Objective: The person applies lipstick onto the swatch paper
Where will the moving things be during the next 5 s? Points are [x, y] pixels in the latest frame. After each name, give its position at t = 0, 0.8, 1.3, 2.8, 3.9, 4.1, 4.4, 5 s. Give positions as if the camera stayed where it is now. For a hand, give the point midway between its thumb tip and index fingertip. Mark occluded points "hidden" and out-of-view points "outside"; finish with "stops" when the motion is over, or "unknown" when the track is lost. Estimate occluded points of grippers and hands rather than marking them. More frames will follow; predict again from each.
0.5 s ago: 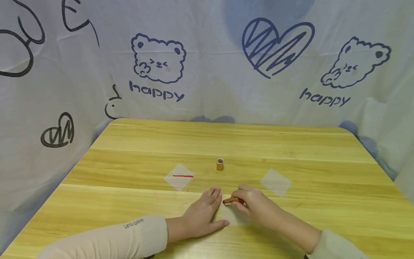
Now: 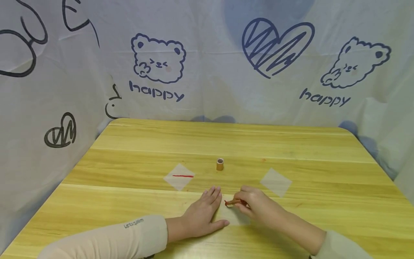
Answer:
rose-gold lipstick tube with red tip: [237, 201] [245, 207] [248, 209] [257, 214] [259, 189] [262, 185] [268, 178] [279, 172]
right hand: [232, 201] [239, 206] [241, 208] [249, 211] [253, 186] [256, 181] [264, 175] [274, 170]

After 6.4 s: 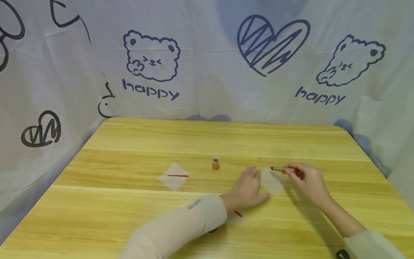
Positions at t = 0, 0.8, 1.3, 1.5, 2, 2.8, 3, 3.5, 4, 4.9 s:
rose-gold lipstick tube with red tip: [287, 170] [285, 172] [282, 171] [280, 171] [278, 170] [277, 170] [277, 170] [277, 171] [278, 172] [282, 178]
right hand: [281, 167] [279, 169] [275, 168] [274, 167] [272, 166] [272, 168] [271, 168] [271, 170] [272, 171] [275, 177]

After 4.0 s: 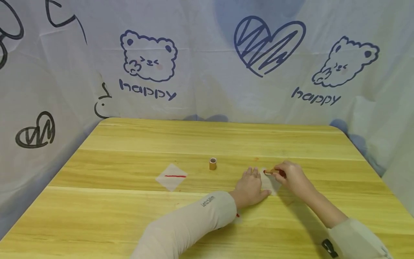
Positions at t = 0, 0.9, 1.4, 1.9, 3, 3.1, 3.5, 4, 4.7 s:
rose-gold lipstick tube with red tip: [275, 172] [279, 178] [280, 181] [283, 183] [287, 176] [288, 174] [284, 168] [281, 164] [265, 163]
right hand: [269, 171] [272, 177] [274, 179] [276, 181] [281, 172] [282, 169] [280, 164] [277, 161] [262, 162]

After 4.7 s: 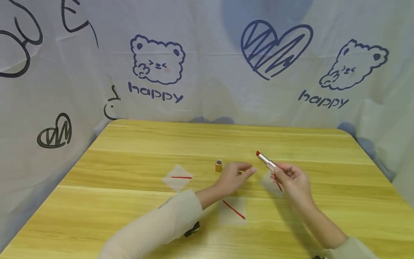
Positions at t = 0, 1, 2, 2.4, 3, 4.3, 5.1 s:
rose-gold lipstick tube with red tip: [271, 165] [240, 177] [231, 181] stops
left hand: [252, 166] [234, 172] [230, 170] stops
right hand: [268, 164] [241, 178] [228, 184] [226, 186] [225, 189] stops

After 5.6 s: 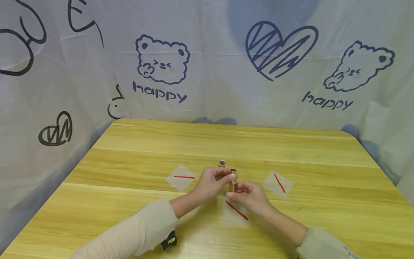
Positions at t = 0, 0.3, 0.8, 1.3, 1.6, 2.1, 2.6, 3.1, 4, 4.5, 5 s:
rose-gold lipstick tube with red tip: [233, 183] [233, 184] [233, 184] [234, 184] [233, 184] [233, 184] [234, 183] [240, 176] stops
left hand: [232, 173] [231, 172] [232, 172] [233, 173] [231, 172] [232, 173] [232, 172] [221, 155] [222, 163] [222, 165] [225, 161]
right hand: [227, 189] [227, 188] [227, 189] [228, 190] [227, 189] [228, 190] [229, 188] [235, 180] stops

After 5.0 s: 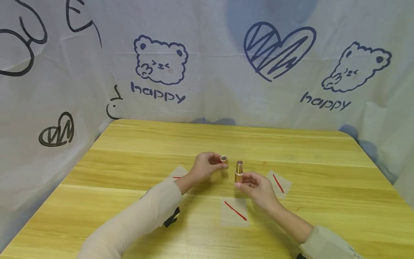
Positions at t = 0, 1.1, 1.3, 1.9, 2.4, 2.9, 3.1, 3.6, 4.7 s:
rose-gold lipstick tube with red tip: [239, 174] [234, 179] [234, 180] [236, 181] [236, 184] [236, 186] [237, 186] [239, 182] [231, 172]
rose-gold lipstick cap: [224, 160] [220, 176] [219, 177] [216, 181] [218, 186] [221, 187] [222, 186] [224, 181] [226, 161]
left hand: [224, 161] [220, 177] [219, 178] [218, 182] [219, 186] [222, 186] [223, 187] [221, 180] [223, 157]

